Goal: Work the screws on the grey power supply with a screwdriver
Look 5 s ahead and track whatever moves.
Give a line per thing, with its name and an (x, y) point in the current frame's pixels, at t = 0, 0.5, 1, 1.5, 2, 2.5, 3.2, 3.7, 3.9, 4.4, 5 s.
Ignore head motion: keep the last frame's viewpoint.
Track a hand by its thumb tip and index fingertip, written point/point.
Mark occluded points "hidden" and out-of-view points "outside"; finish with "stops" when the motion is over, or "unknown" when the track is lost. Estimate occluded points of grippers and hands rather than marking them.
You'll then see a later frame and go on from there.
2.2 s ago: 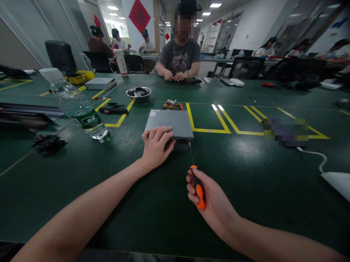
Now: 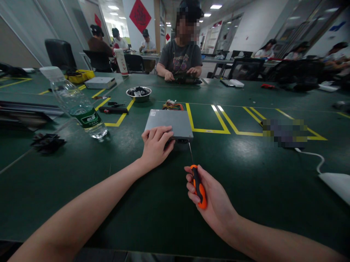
orange and black screwdriver: (197, 180) (197, 180) (198, 181) (194, 184) (187, 180) (187, 180) (181, 180) stops
right hand: (196, 168)/(189, 171) (195, 167)/(189, 171) (196, 167)/(187, 171) (189, 170)/(183, 177) (182, 167)/(177, 173) (181, 168)/(179, 171) (176, 173)/(177, 175) (176, 171)/(178, 176) (181, 169)/(173, 174) stops

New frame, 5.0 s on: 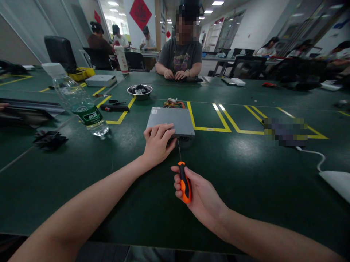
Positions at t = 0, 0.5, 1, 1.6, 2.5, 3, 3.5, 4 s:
orange and black screwdriver: (184, 177) (185, 177) (185, 177) (186, 177) (186, 177) (196, 180) stops
right hand: (184, 167)/(176, 169) (184, 166)/(177, 168) (185, 166)/(178, 170) (183, 167)/(182, 170) (185, 166)/(177, 171) (196, 168)/(188, 174) (197, 167)/(190, 172) (193, 169)/(193, 172)

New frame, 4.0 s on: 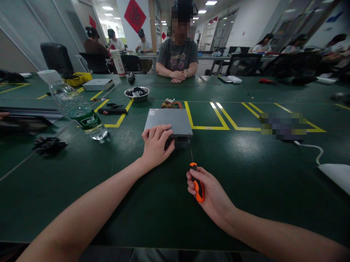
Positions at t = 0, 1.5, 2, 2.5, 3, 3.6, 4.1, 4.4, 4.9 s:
right hand: (191, 168)/(192, 171) (196, 165)/(190, 166) stops

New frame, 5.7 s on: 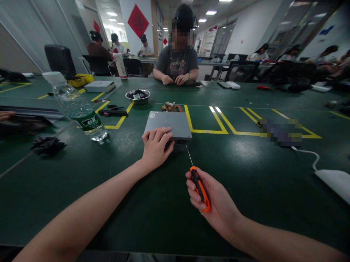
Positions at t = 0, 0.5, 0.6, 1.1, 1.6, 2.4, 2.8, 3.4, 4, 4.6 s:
orange and black screwdriver: (199, 183) (187, 179) (187, 180) (187, 179) (186, 179) (186, 180) (184, 180) (184, 179) (186, 179) (190, 178)
left hand: (172, 142)/(174, 136) (172, 142)/(174, 136) (172, 142)/(174, 136) (172, 142)/(174, 137) (171, 143)/(174, 136) (167, 143)/(171, 147) (169, 143)/(172, 135) stops
right hand: (195, 169)/(188, 175) (185, 167)/(178, 176) (185, 166)/(178, 175) (183, 168)/(180, 173) (184, 167)/(180, 171) (180, 171)/(180, 173) (182, 169)/(176, 173) (181, 171)/(178, 173) (183, 172)/(182, 173) (184, 171)/(186, 172)

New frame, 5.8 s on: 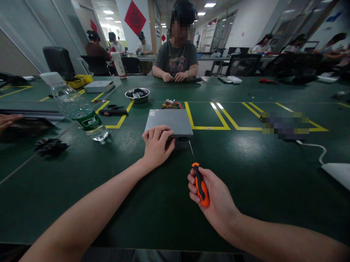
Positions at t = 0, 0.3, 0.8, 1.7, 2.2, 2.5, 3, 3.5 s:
right hand: (198, 168)/(193, 172) (197, 167)/(193, 172) (197, 167)/(194, 172) (192, 167)/(196, 172) (194, 164)/(194, 169) (196, 163)/(190, 168) (186, 187)/(190, 165) (199, 186)/(198, 164)

